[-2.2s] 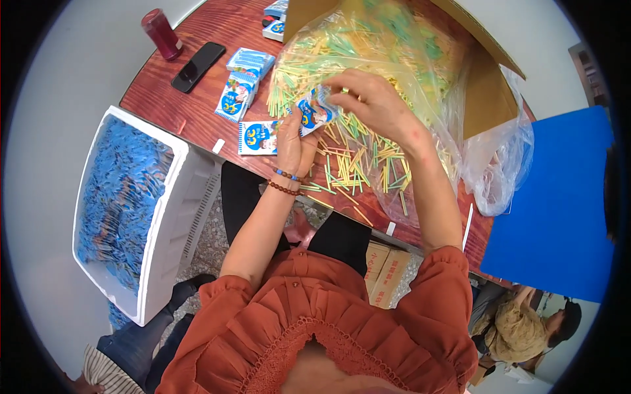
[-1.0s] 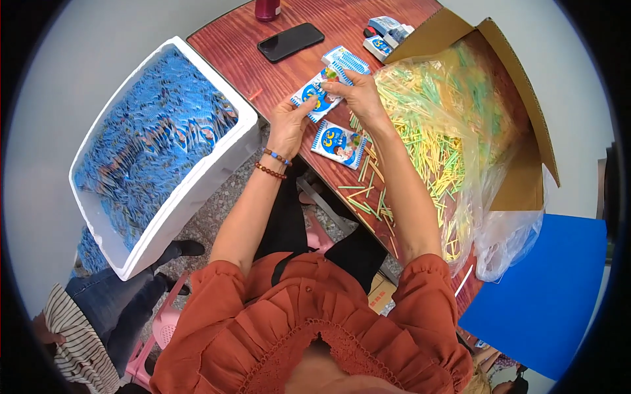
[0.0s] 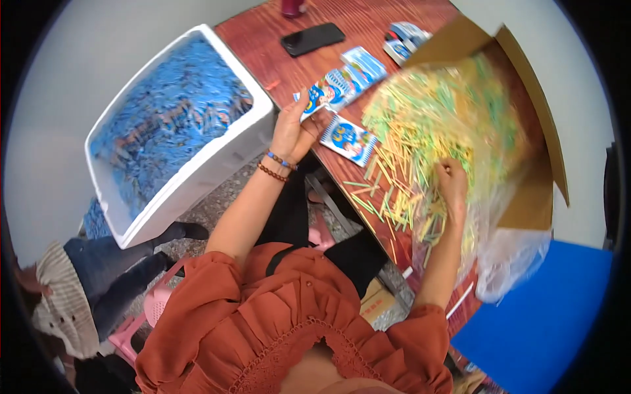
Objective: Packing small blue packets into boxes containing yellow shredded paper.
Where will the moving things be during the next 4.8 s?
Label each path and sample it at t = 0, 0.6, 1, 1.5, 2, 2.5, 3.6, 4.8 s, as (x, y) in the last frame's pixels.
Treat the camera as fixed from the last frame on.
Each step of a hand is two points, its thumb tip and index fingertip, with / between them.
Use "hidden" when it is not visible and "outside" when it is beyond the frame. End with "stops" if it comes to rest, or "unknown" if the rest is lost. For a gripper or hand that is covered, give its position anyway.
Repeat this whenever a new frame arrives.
blue and white CC packet: (314, 99) (270, 119) (259, 111) (298, 93) (333, 89) stops
blue and white CC packet: (349, 140) (349, 140) (349, 140) (349, 140) (349, 140) (346, 133) (370, 171) (356, 163)
small bunch of yellow and green sticks: (446, 165) (298, 100) hidden hidden hidden hidden hidden hidden
left hand: (300, 91)/(315, 96) (252, 111)/(275, 112) (243, 110)/(263, 102) (283, 98)/(290, 94) (310, 96)/(312, 93) (328, 119)/(329, 116) (356, 150)/(358, 149) (321, 145)/(334, 153)
right hand: (438, 164)/(439, 166) (303, 106)/(302, 98) (284, 96)/(285, 85) (322, 86)/(321, 83) (355, 90)/(362, 89) (361, 131)/(366, 131) (379, 168)/(378, 164) (353, 187)/(355, 170)

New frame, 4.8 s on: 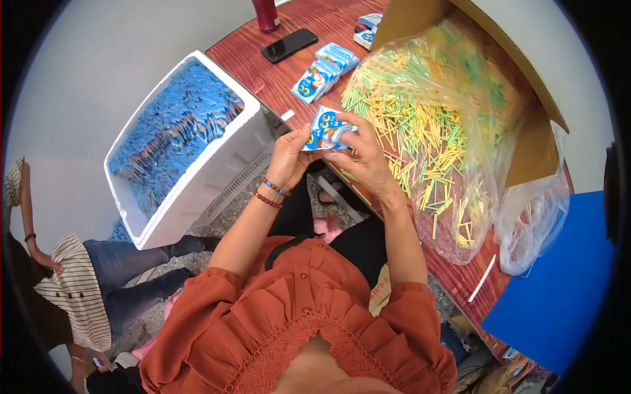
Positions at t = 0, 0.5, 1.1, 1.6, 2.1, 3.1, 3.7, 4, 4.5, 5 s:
blue and white CC packet: (330, 128) (349, 146) (351, 144) (318, 137) (326, 138) (326, 138) (322, 135) (322, 135) (313, 129) (356, 123)
left hand: (304, 124)/(318, 130) (337, 133)/(348, 134) (357, 139)/(362, 143) (305, 124)/(317, 129) (311, 127)/(322, 131) (308, 129)/(320, 130) (306, 128)/(318, 131) (308, 127)/(317, 127) (301, 124)/(313, 126) (335, 115)/(344, 120)
right hand: (336, 154)/(335, 138) (350, 164)/(351, 149) unknown

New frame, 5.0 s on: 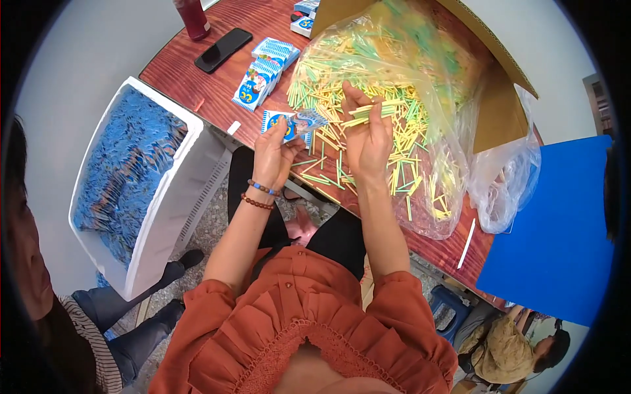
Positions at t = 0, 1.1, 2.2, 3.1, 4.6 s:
blue and white CC packet: (304, 123) (310, 123) (264, 102) (249, 95) (251, 93)
blue and white CC packet: (273, 122) (273, 122) (273, 122) (273, 122) (257, 122)
small bunch of yellow and green sticks: (370, 112) (346, 112) hidden hidden hidden
left hand: (280, 121)/(291, 124) (294, 117)/(307, 118) (254, 105)/(258, 97) (237, 101)/(230, 94) (243, 115)/(249, 112)
right hand: (378, 103)/(361, 94) (345, 108)/(330, 100) (277, 94)/(278, 106) (380, 106)/(385, 97) (269, 116)/(271, 119)

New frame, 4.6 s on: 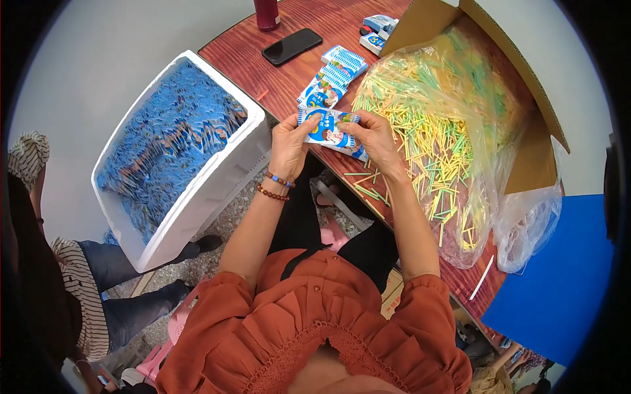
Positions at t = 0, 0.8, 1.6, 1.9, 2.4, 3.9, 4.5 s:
blue and white CC packet: (328, 127) (339, 131) (354, 136) (343, 134) (337, 136) (449, 123) (440, 135)
left hand: (315, 117)/(320, 115) (315, 120)/(323, 123) (323, 124)/(333, 133) (311, 127)/(321, 134) (308, 129)/(317, 134) (426, 107)/(430, 112) (429, 119)/(427, 127)
right hand: (341, 124)/(341, 127) (353, 124)/(346, 128) (367, 150)/(367, 140) (445, 135)/(446, 137) (438, 127)/(443, 130) (417, 150)/(414, 148) (413, 158)/(407, 147)

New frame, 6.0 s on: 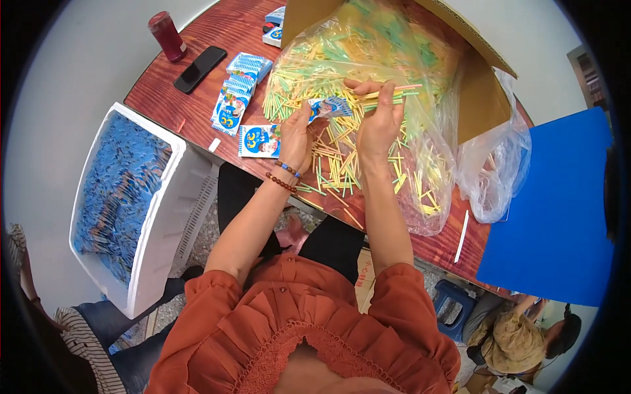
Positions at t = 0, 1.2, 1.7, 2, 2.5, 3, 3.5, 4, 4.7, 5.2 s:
blue and white CC packet: (328, 108) (332, 111) (321, 102) (300, 101) (289, 99) (271, 95) (249, 101) (228, 106) (228, 118) (228, 118)
blue and white CC packet: (260, 141) (260, 141) (260, 141) (260, 141) (260, 141) (260, 141) (260, 141) (260, 141) (269, 127) (282, 130)
small bunch of yellow and green sticks: (386, 95) (358, 100) hidden hidden hidden hidden hidden hidden hidden hidden
left hand: (306, 103)/(320, 107) (312, 110)/(326, 111) (306, 107)/(319, 99) (288, 104)/(299, 97) (281, 103)/(292, 94) (263, 101)/(270, 92) (253, 102)/(260, 93) (207, 120)/(210, 116) (214, 123)/(208, 118) (275, 122)/(277, 119)
right hand: (394, 87)/(369, 87) (357, 94)/(349, 78) (334, 98)/(340, 79) (345, 79)/(340, 81) (312, 74)/(312, 63) (296, 67)/(286, 62) (273, 78)/(282, 56) (243, 92)/(248, 90) (287, 126)/(297, 125) (298, 127)/(297, 127)

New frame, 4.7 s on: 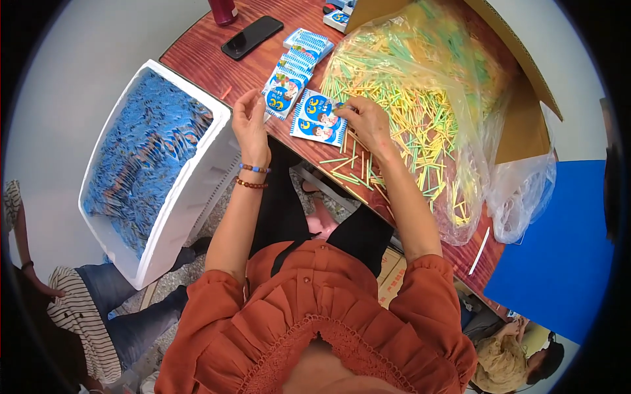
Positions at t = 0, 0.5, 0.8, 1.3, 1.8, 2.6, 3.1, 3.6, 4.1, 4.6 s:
blue and white CC packet: (321, 110) (341, 118) (344, 127) (347, 128) (343, 128) (339, 127) (335, 127) (334, 126) (337, 129) (341, 132)
left hand: (264, 97)/(257, 90) (334, 108)/(335, 105) (330, 116)/(334, 114) (328, 116)/(335, 121) (325, 116)/(333, 121) (321, 120)/(327, 119) (318, 121)/(325, 123) (317, 120)/(325, 123) (320, 123)/(328, 124) (325, 124)/(332, 124)
right hand: (340, 113)/(349, 114) (357, 118)/(355, 117) (360, 126)/(354, 128) (446, 122)/(441, 121) (448, 122)/(447, 111) (441, 123)/(439, 109) (448, 115)/(447, 108) (441, 131)/(438, 120) (444, 130)/(446, 125) (422, 126)/(423, 118)

